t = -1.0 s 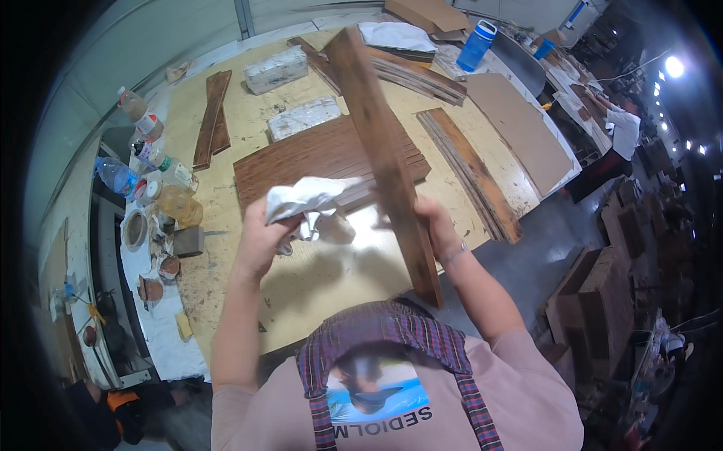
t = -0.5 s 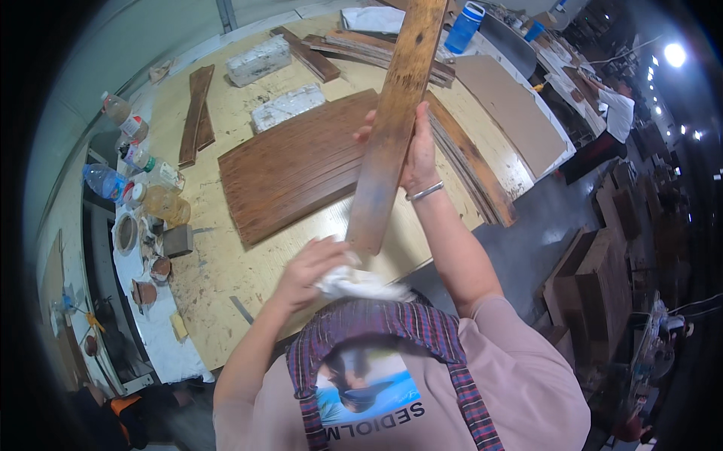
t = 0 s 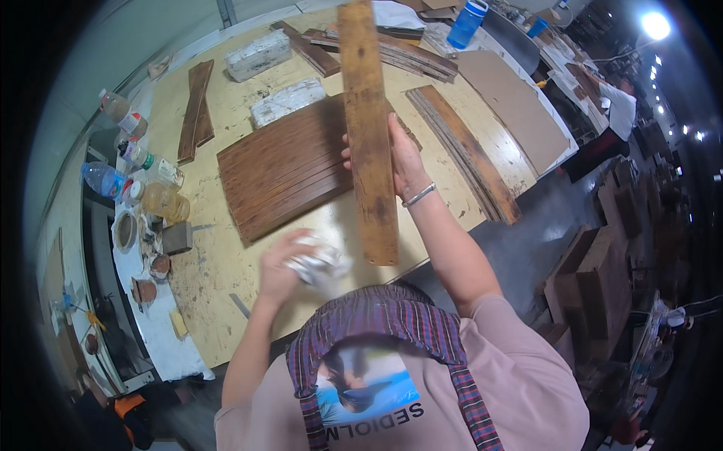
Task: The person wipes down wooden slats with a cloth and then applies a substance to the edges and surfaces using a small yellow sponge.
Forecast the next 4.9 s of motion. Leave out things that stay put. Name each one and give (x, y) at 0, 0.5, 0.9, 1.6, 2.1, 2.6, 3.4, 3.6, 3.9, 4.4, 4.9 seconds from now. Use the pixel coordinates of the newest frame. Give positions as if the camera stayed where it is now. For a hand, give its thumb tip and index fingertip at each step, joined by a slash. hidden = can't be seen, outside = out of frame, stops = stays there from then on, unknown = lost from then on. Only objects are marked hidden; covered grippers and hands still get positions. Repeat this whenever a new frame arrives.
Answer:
white cloth: (320, 265) (270, 166) (293, 172) (248, 206) (277, 266) (295, 277) (356, 274) (207, 219) (334, 228) (276, 242) (276, 242)
golden-brown wooden slat: (368, 135) (332, 195) (350, 212) (340, 247) (473, 139) (474, 146) stops
dark brown wooden slat: (330, 197) (330, 197) (330, 197) (330, 197) (330, 197) (407, 152) (321, 232) (312, 235) (297, 186) (310, 140) (185, 206)
left hand: (297, 250)/(307, 242) (266, 159)/(265, 141) (294, 170)/(295, 146) (248, 207)/(253, 190) (273, 262)/(277, 253) (295, 271)/(297, 263) (347, 266)/(346, 242) (216, 212)/(206, 195) (334, 229)/(334, 200) (317, 245)/(309, 210) (341, 257)/(338, 263)
right hand: (394, 113)/(349, 127) (347, 164)/(329, 201) (381, 243)/(369, 242) (363, 285)/(365, 237) (473, 154)/(481, 139) (380, 184)/(379, 173) (364, 252)/(375, 253) (389, 253)/(396, 256) (366, 222)/(368, 230) (363, 158)/(354, 163) (340, 162)/(332, 161)

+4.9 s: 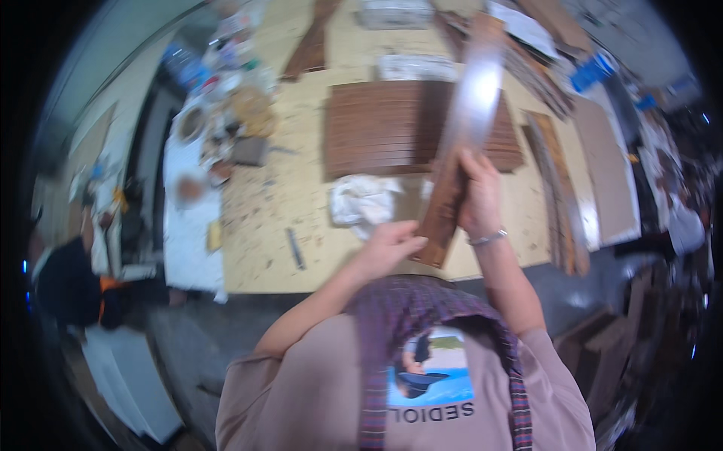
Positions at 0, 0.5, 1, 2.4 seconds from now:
dark brown wooden slat: (463, 138) (433, 132) (449, 136) (464, 141)
left hand: (424, 242)/(417, 245) (351, 232)/(350, 220) (387, 230)/(391, 230) (397, 250)/(398, 230)
right hand: (464, 151)/(454, 146) (435, 141)/(422, 139) (448, 145)/(435, 142) (460, 149)/(451, 143)

